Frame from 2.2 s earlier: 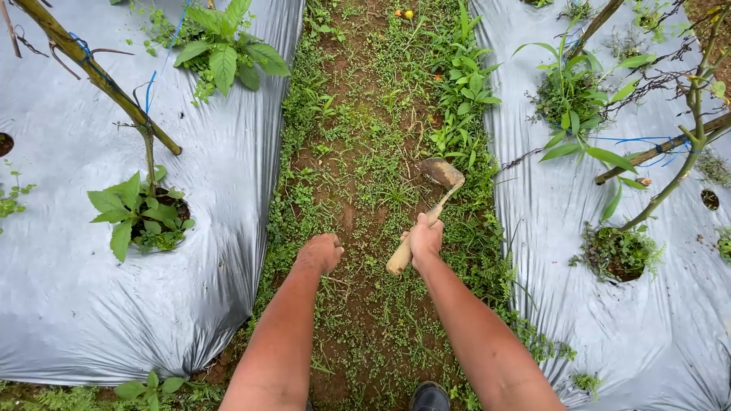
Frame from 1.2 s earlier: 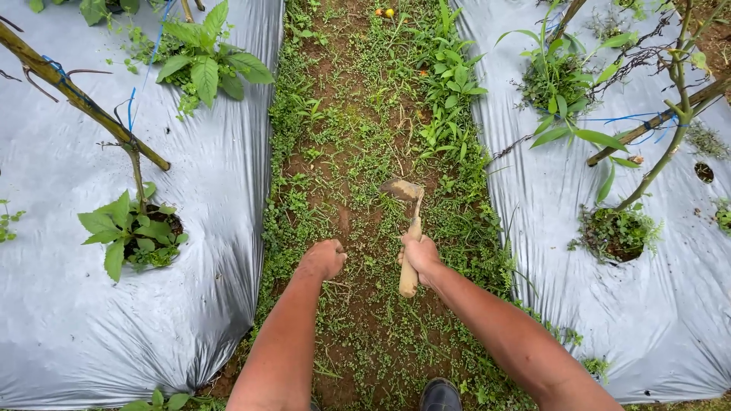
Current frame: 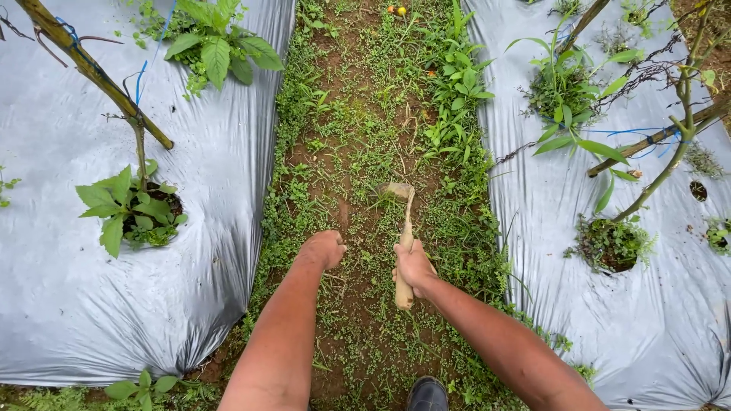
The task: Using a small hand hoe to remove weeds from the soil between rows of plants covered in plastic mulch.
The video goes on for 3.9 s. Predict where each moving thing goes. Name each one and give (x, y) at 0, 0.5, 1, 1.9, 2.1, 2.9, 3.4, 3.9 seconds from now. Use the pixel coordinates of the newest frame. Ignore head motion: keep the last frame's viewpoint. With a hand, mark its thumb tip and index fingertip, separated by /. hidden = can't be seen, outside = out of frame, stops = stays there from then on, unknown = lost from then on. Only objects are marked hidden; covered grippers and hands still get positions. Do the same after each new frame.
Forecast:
small hand hoe with wooden handle: (407, 234) (399, 241) (419, 214) (388, 243) (387, 238) (398, 226) (376, 237) (362, 249)
left hand: (344, 248)/(341, 248) (346, 250)/(342, 250) (339, 249)/(337, 250) (337, 248)/(333, 247) (340, 250)/(335, 248) (331, 247)/(328, 246) (332, 244)/(330, 245) (322, 242)/(320, 243)
right hand: (397, 246)/(402, 250) (389, 252)/(393, 255) (406, 221)/(411, 226) (381, 257)/(389, 257) (380, 251)/(384, 254) (389, 235)/(391, 241) (370, 250)/(373, 254) (356, 263)/(359, 264)

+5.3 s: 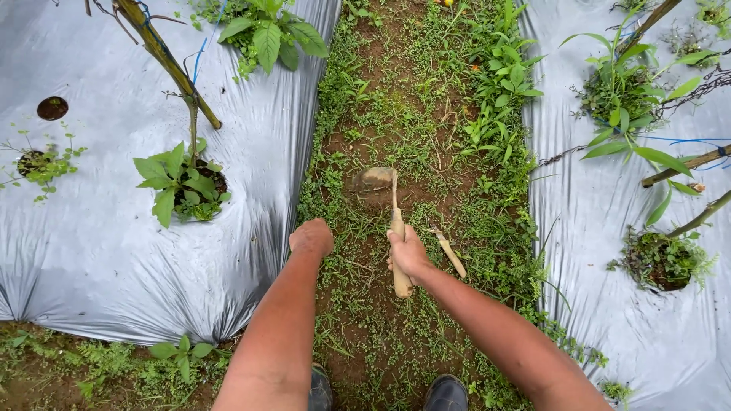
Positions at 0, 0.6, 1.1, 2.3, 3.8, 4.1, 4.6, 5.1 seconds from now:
small hand hoe with wooden handle: (397, 221) (375, 225) (371, 232) (369, 218) (373, 204) (367, 213) (377, 209) (379, 218)
left hand: (324, 235)/(319, 237) (321, 236)/(321, 243) (321, 233)/(324, 241) (321, 236)/(314, 242) (309, 235)/(308, 240) (313, 234)/(313, 237) (309, 227)/(313, 226) (307, 235)/(309, 227)
right hand: (390, 232)/(393, 235) (370, 237)/(374, 240) (370, 245)/(375, 247) (366, 232)/(371, 230) (372, 215)/(377, 215) (367, 224)/(371, 225) (377, 219)/(378, 221) (378, 229)/(380, 227)

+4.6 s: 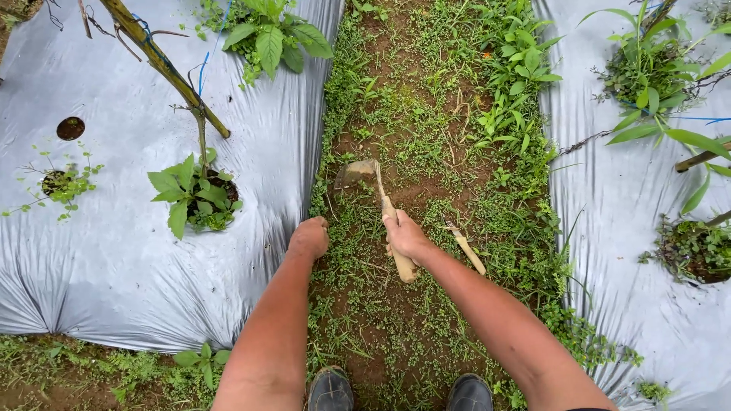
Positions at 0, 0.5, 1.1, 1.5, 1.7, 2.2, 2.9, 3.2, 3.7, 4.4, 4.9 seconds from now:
small hand hoe with wooden handle: (387, 208) (390, 217) (399, 235) (395, 245) (395, 260) (394, 226) (391, 221) (392, 251) (384, 242) (387, 253) (407, 232)
left hand: (321, 229)/(325, 227) (319, 237)/(321, 229) (333, 249)/(331, 237) (337, 254)/(332, 235) (344, 251)/(342, 226) (350, 265)/(351, 245) (350, 273)/(351, 258) (340, 266)/(338, 253) (341, 273)/(339, 259) (334, 267)/(335, 262) (339, 271)/(338, 259)
right hand: (388, 219)/(390, 221) (389, 229)/(391, 227) (403, 249)/(406, 251) (398, 258)/(402, 264) (397, 272)/(401, 277) (397, 240)/(397, 237) (392, 232)/(394, 235) (402, 263)/(401, 266) (390, 251)/(389, 254) (396, 263)/(397, 267) (410, 242)/(409, 250)

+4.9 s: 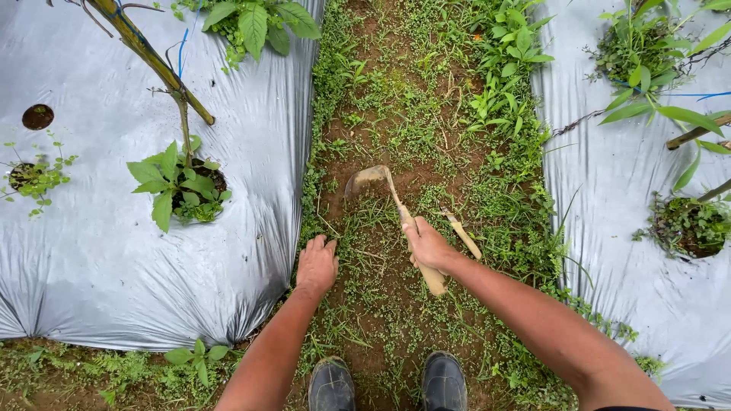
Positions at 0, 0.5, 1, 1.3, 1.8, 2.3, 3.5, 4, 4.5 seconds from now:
small hand hoe with wooden handle: (405, 217) (416, 211) (405, 219) (398, 243) (385, 234) (402, 238) (410, 238) (418, 248) (416, 260)
left hand: (336, 260)/(334, 248) (338, 262)/(335, 247) (339, 263)/(335, 250) (337, 261)/(335, 247) (334, 262)/(334, 248) (338, 262)/(337, 253) (341, 252)/(342, 246) (347, 252)/(348, 241) (346, 251)/(347, 243)
right hand: (409, 226)/(408, 235) (413, 219)/(412, 224) (404, 229)/(404, 234) (403, 255)/(404, 259) (391, 244)/(392, 250) (410, 247)/(411, 253) (417, 247)/(416, 254) (422, 258)/(420, 264) (415, 270)/(415, 278)

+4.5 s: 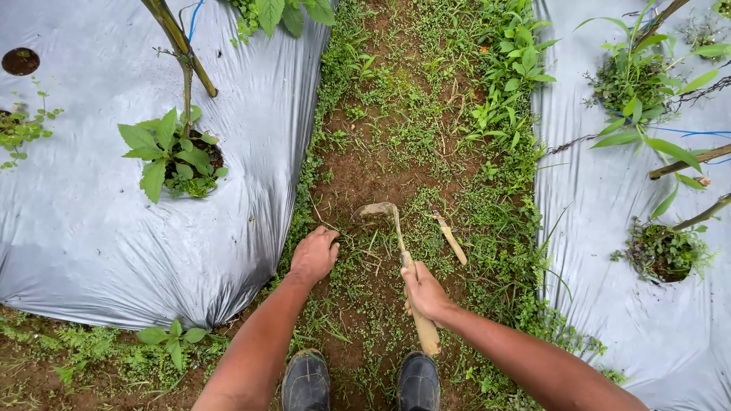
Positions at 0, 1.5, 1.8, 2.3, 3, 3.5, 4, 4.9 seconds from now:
small hand hoe with wooden handle: (407, 261) (405, 212) (400, 256) (391, 247) (410, 248) (408, 255) (396, 236) (380, 226)
left hand: (336, 246)/(337, 237) (332, 249)/(333, 246) (330, 249)/(331, 247) (330, 250)/(331, 249) (334, 251)/(334, 249) (342, 247)/(355, 227) (347, 263)/(352, 245) (325, 226)/(323, 215)
right hand: (406, 271)/(404, 279) (406, 219)/(402, 225) (409, 265)/(407, 271) (398, 256)/(396, 262) (418, 256)/(416, 263) (415, 266)/(411, 270) (401, 243)/(398, 251) (335, 199)/(347, 194)

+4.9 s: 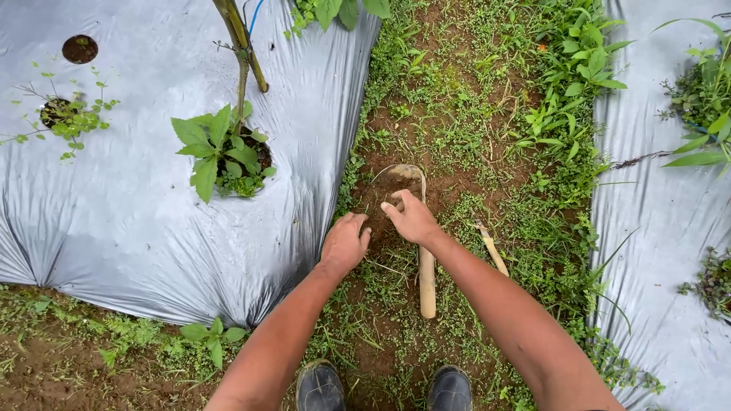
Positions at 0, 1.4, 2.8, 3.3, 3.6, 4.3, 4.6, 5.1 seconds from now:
bunch of small green weeds: hidden (365, 183) (369, 199) (352, 196) (362, 198) (356, 209) (362, 207) (347, 213)
left hand: (368, 229)/(365, 217) (365, 223)/(360, 224) (338, 195)/(344, 172) (339, 199)/(347, 175) (339, 199)/(347, 176) (342, 202)/(348, 180) stops
right hand: (383, 204)/(394, 198) (363, 182)/(363, 182) (362, 201)/(357, 202) (343, 196)/(342, 193) (356, 205)/(354, 202) (347, 219)/(349, 214) (357, 215)/(353, 208) (334, 215)/(340, 209)

